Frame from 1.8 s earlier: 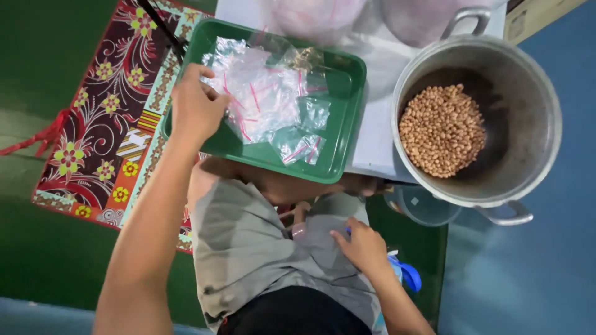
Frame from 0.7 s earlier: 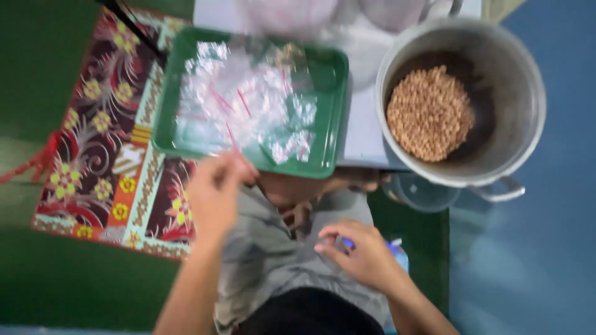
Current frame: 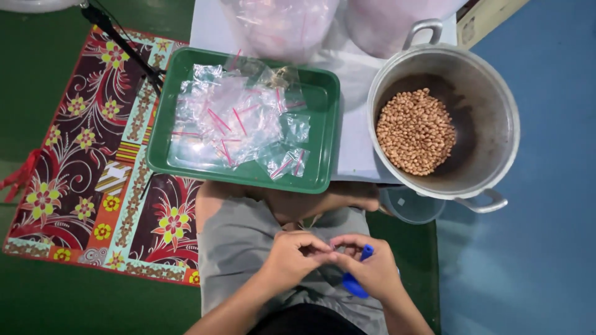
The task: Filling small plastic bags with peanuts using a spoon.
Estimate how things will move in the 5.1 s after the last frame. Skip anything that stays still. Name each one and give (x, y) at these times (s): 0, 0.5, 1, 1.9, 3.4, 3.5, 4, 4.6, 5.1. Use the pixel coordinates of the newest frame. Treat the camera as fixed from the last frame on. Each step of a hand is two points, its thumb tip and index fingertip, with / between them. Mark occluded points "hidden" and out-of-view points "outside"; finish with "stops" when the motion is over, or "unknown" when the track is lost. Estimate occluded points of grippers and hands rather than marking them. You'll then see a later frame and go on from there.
blue plastic spoon: (359, 272) (388, 261) (411, 261) (441, 137) (417, 153) (386, 162) (319, 182) (350, 241) (353, 240)
small clear zip bag: (331, 249) (320, 233) (311, 234) (284, 190) (279, 165) (282, 159) (281, 159) (315, 249) (314, 247)
left hand: (332, 257)/(327, 253) (315, 256)/(324, 242) (291, 244)/(300, 238) (272, 208)/(272, 196) (274, 171)/(260, 161) (279, 168)/(269, 156) (281, 162)/(266, 152) (303, 251)/(310, 242) (308, 245)/(310, 239)
right hand: (334, 258)/(333, 248) (337, 248)/(339, 246) (412, 256)/(411, 244) (446, 169)/(450, 154) (459, 188)/(454, 174) (427, 197)/(422, 181) (338, 224)/(335, 215) (321, 255)/(319, 223) (324, 250)/(322, 235)

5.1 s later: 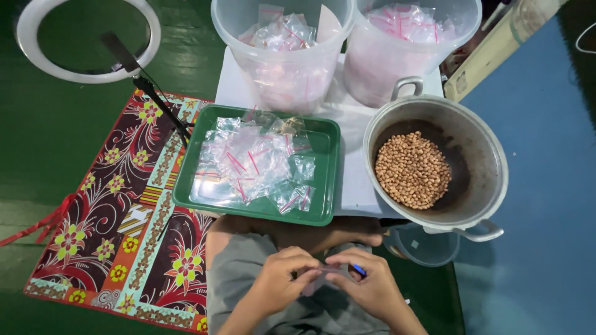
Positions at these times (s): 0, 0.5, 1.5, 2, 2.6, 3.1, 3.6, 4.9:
blue plastic spoon: (359, 271) (362, 267) (377, 291) (388, 308) (414, 297) (358, 294) (359, 296) (458, 190)
small clear zip bag: (321, 277) (321, 279) (278, 10) hidden hidden hidden hidden hidden
small clear zip bag: (261, 117) (261, 117) (261, 117) (261, 117) (261, 115) (315, 218) (309, 254) (299, 211)
left hand: (315, 274)/(317, 269) (318, 272)/(324, 270) (279, 86)/(273, 54) (261, 171)/(255, 152) (249, 111)/(247, 109) (296, 241)/(302, 233) (321, 283)/(323, 268) (279, 234)/(280, 227)

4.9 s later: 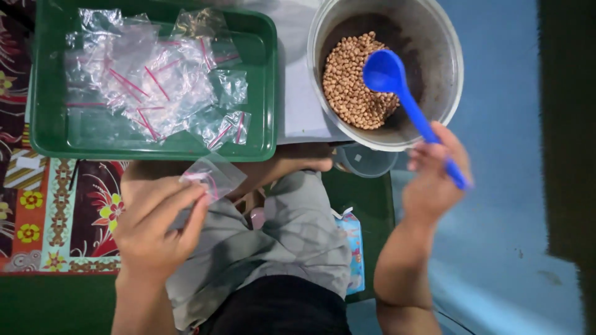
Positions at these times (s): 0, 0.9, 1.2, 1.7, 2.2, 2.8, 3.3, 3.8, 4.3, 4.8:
blue plastic spoon: (412, 112) (371, 125) (292, 144) (309, 174) (299, 202) (304, 203) (323, 190) (322, 195) (318, 197) (314, 202)
small clear zip bag: (214, 177) (204, 152) (219, 137) (211, 143) (259, 222) (267, 220) (227, 168) (159, 106) outside outside
left hand: (203, 196)/(201, 189) (208, 163)/(206, 159) (220, 134)/(205, 132) (214, 150)/(211, 146) (259, 223)/(264, 198) (259, 219)/(263, 211) (209, 177)/(203, 157) (121, 122)/(119, 106) outside (177, 25)/outside
right hand: (438, 146)/(440, 126) (413, 155)/(403, 140) (329, 177)/(323, 158) (355, 250)/(341, 211) (273, 217)/(269, 199) (277, 211)/(275, 208) (287, 204)/(292, 179) (294, 206)/(294, 197) (294, 211)/(293, 202) (292, 216)/(292, 207)

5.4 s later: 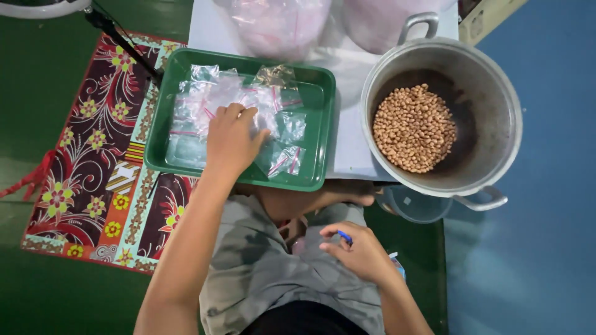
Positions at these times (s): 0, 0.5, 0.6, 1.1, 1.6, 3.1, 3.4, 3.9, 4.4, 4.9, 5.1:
blue plastic spoon: (346, 238) (355, 241) (357, 241) (353, 249) (364, 241) (356, 231) (366, 243) (359, 235) (472, 174) (431, 160) (430, 161)
small clear zip bag: (251, 107) (261, 125) (267, 156) (314, 233) (326, 224) (323, 236) (324, 233) (327, 238) (300, 211) stops
left hand: (263, 133)/(255, 111) (251, 120)/(254, 118) (256, 140)/(260, 137) (306, 248)/(308, 224) (307, 230)/(310, 215) (319, 239)/(318, 237) (314, 240)/(321, 230) (307, 252)/(313, 246) (280, 220)/(278, 207) stops
right hand: (326, 250)/(325, 238) (329, 250)/(326, 240) (326, 248)/(325, 229) (333, 229)/(331, 224) (351, 221)/(351, 214) (329, 235)/(328, 232) (333, 235)/(336, 232) (338, 248)/(341, 245) (511, 206)/(503, 188) (439, 186)/(442, 173) (440, 185)/(444, 175)

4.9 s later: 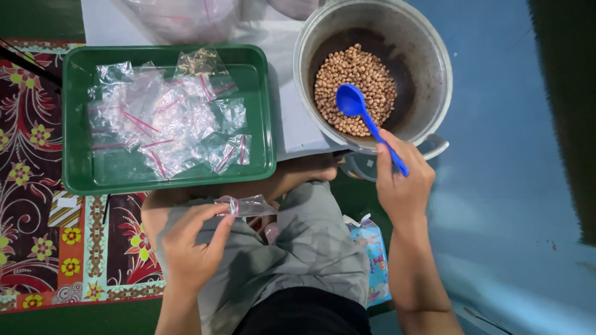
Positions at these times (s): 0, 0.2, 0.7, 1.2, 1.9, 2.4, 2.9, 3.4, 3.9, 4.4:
blue plastic spoon: (370, 124) (369, 125) (370, 122) (370, 124) (259, 173) (341, 217) (306, 226) (310, 228) (313, 215) (317, 211)
small clear zip bag: (248, 206) (248, 206) (246, 208) (208, 185) (221, 156) (217, 187) (267, 232) (266, 240) (243, 206) hidden
left hand: (229, 220)/(225, 208) (230, 219)/(226, 207) (229, 221)/(225, 209) (187, 194)/(183, 196) (224, 156)/(204, 157) (231, 205)/(225, 198) (274, 245)/(269, 222) (266, 239)/(266, 233) (232, 216)/(234, 206) outside
right hand: (382, 148)/(382, 135) (382, 147)/(385, 135) (387, 144)/(388, 131) (411, 149)/(403, 134) (286, 208)/(285, 195) (383, 232)/(359, 221) (282, 237)/(277, 234) (281, 238)/(277, 234) (288, 229)/(286, 213) (295, 223)/(293, 211)

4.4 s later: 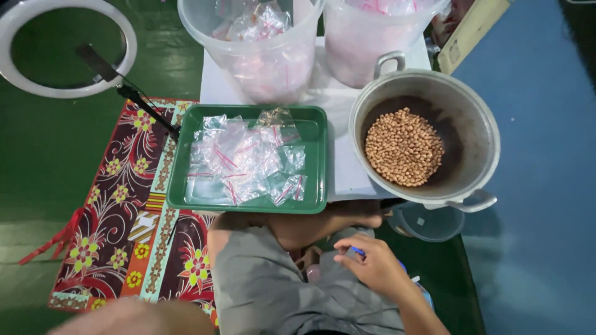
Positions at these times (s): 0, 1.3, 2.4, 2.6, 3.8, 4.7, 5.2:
blue plastic spoon: (361, 253) (352, 259) (374, 264) (363, 258) (379, 286) (408, 163) (418, 167)
small clear zip bag: hidden (267, 135) (336, 257) (333, 265) (324, 266) (310, 257) (308, 258)
left hand: (75, 324)/(55, 333) (281, 147)/(278, 149) (323, 266)/(324, 265) (330, 269)/(327, 267) (313, 284)/(320, 276) (307, 274)/(310, 265) (307, 273)/(308, 265)
right hand: (339, 262)/(338, 249) (336, 272)/(332, 260) (336, 263)/(345, 253) (333, 269)/(341, 262) (364, 262)/(352, 268) (415, 187)/(416, 173) (434, 192)/(435, 179)

